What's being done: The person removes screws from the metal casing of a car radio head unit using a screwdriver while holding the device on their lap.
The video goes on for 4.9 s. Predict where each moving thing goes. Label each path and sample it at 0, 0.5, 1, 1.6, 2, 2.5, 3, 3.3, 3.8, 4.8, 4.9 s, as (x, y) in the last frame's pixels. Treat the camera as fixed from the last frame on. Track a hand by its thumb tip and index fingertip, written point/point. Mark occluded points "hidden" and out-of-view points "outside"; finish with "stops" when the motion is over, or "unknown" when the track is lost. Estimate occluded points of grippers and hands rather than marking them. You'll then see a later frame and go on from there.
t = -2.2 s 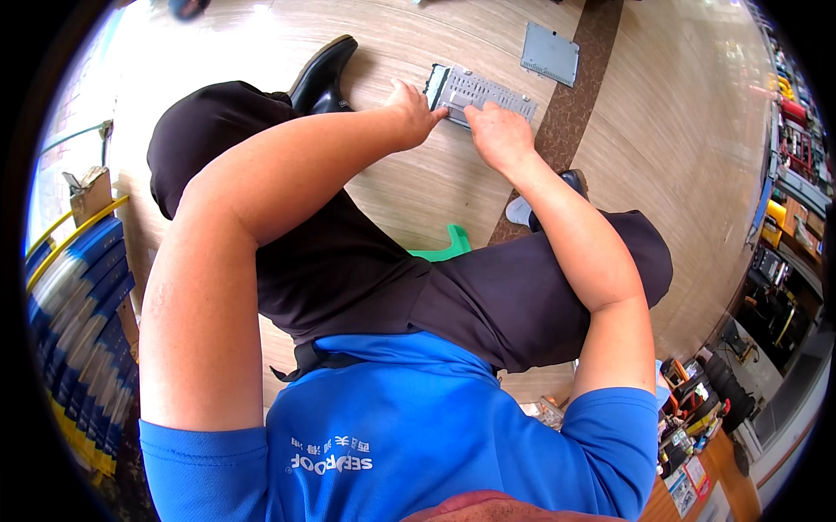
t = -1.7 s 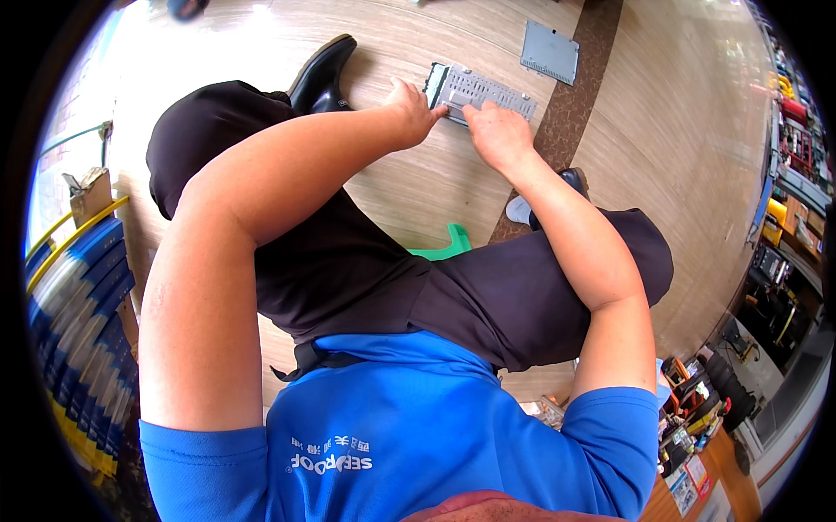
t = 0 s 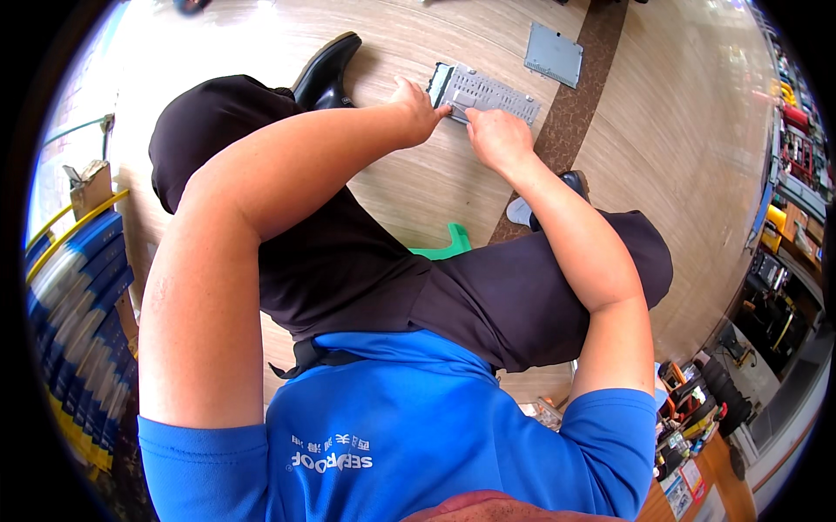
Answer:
right hand: (471, 125)/(473, 121) (473, 121)/(476, 122) (481, 121)/(482, 124) (479, 123)/(478, 120) (476, 122)/(476, 121) (456, 124)/(455, 123) (473, 127)/(474, 119) (475, 121)/(474, 117) (481, 120)/(480, 116) (459, 125)/(458, 114) (460, 128)/(457, 123)

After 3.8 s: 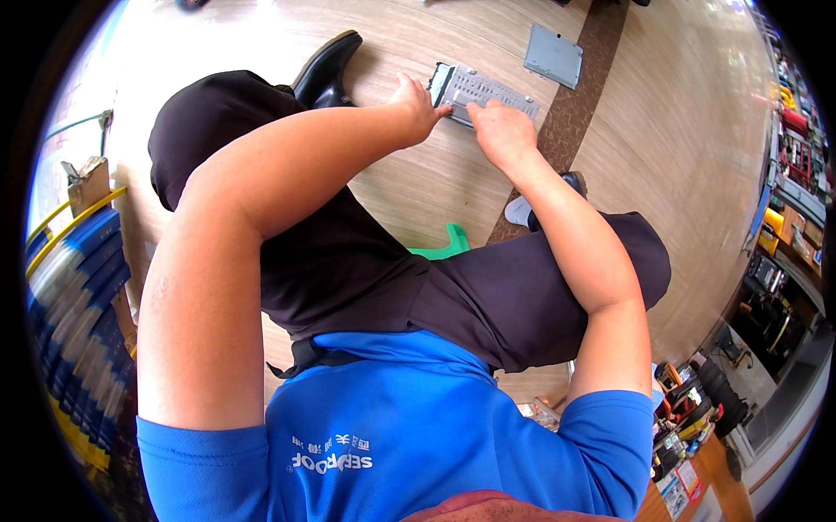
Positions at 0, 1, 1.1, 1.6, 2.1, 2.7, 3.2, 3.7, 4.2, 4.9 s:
right hand: (481, 120)/(480, 117) (459, 125)/(457, 114) (459, 128)/(457, 123) (477, 122)/(470, 118) (474, 118)/(468, 117) (468, 124)/(467, 121) (476, 111)/(478, 111) (471, 122)/(467, 121) (478, 114)/(477, 116) (456, 126)/(458, 113)

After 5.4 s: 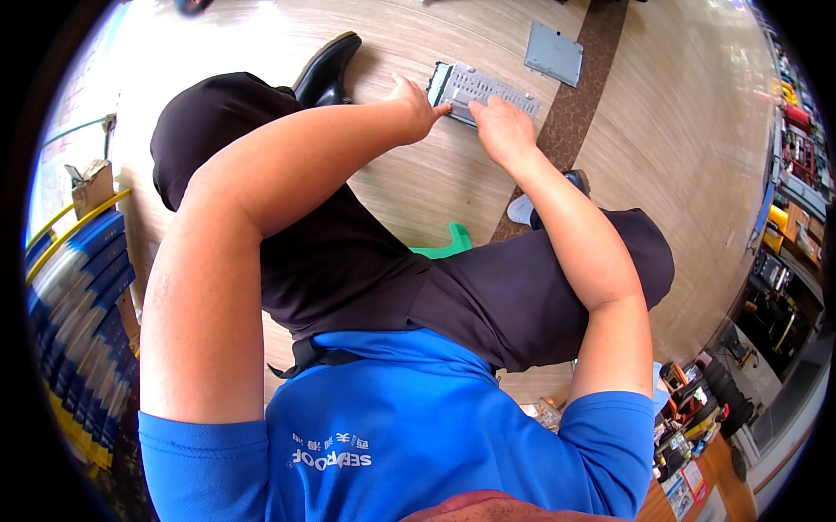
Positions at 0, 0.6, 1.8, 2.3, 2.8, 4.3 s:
screwdriver with thin metal shaft: (468, 106) (465, 104) (467, 105) (467, 106) (461, 118) (455, 119)
right hand: (480, 116)/(479, 113) (478, 115)/(477, 110) (480, 118)/(479, 113) (478, 118)/(478, 115) (459, 129)/(457, 125) (452, 131)/(450, 125)

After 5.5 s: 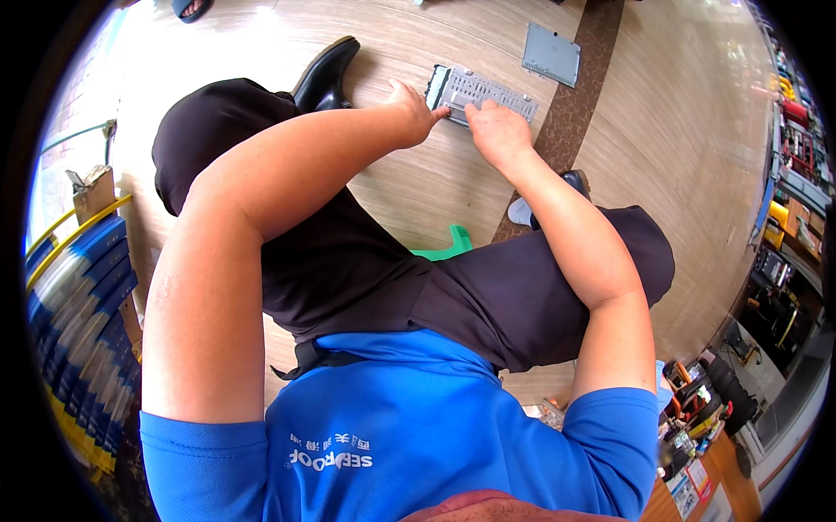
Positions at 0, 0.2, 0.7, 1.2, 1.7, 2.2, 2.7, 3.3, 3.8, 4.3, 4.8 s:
right hand: (478, 120)/(477, 115) (477, 121)/(478, 115) (469, 128)/(469, 119) (465, 130)/(463, 116) (478, 120)/(477, 115) (478, 119)/(478, 115) (460, 127)/(459, 119) (477, 122)/(469, 115) (462, 127)/(458, 119) (478, 122)/(473, 118) (476, 118)/(474, 112)

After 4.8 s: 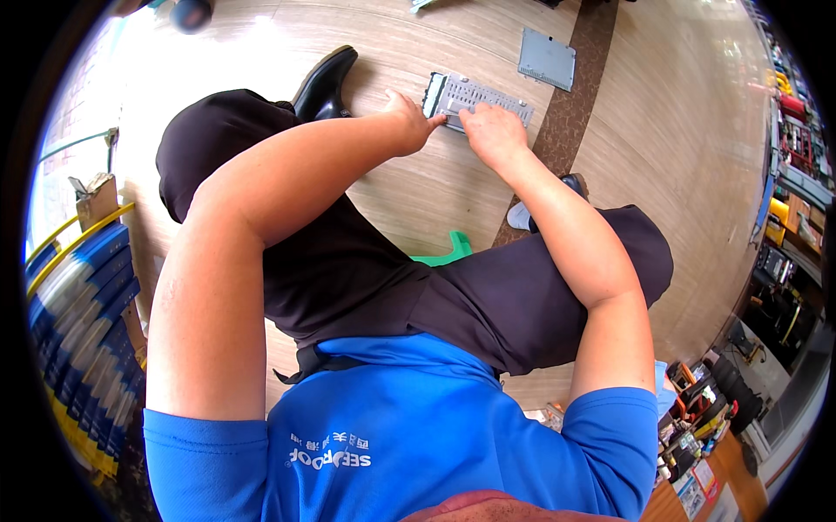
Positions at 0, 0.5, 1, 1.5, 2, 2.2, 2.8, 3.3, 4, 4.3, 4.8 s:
right hand: (473, 124)/(471, 119) (462, 131)/(462, 123) (469, 130)/(469, 126) (463, 129)/(462, 118) (459, 131)/(458, 122) (452, 133)/(450, 138) (473, 127)/(474, 126) (471, 129)/(474, 129) (473, 128)/(469, 126) stops

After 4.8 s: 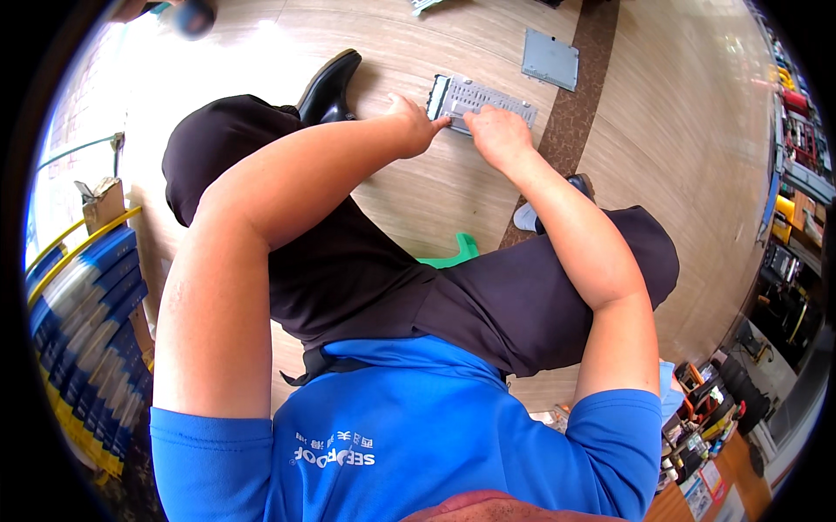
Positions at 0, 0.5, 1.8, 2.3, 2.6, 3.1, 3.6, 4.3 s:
right hand: (477, 126)/(476, 124) (466, 135)/(467, 134) (481, 127)/(479, 128) (481, 127)/(480, 128) (464, 138)/(461, 136) (477, 130)/(474, 127) (479, 130)/(477, 125) (472, 136)/(468, 129)

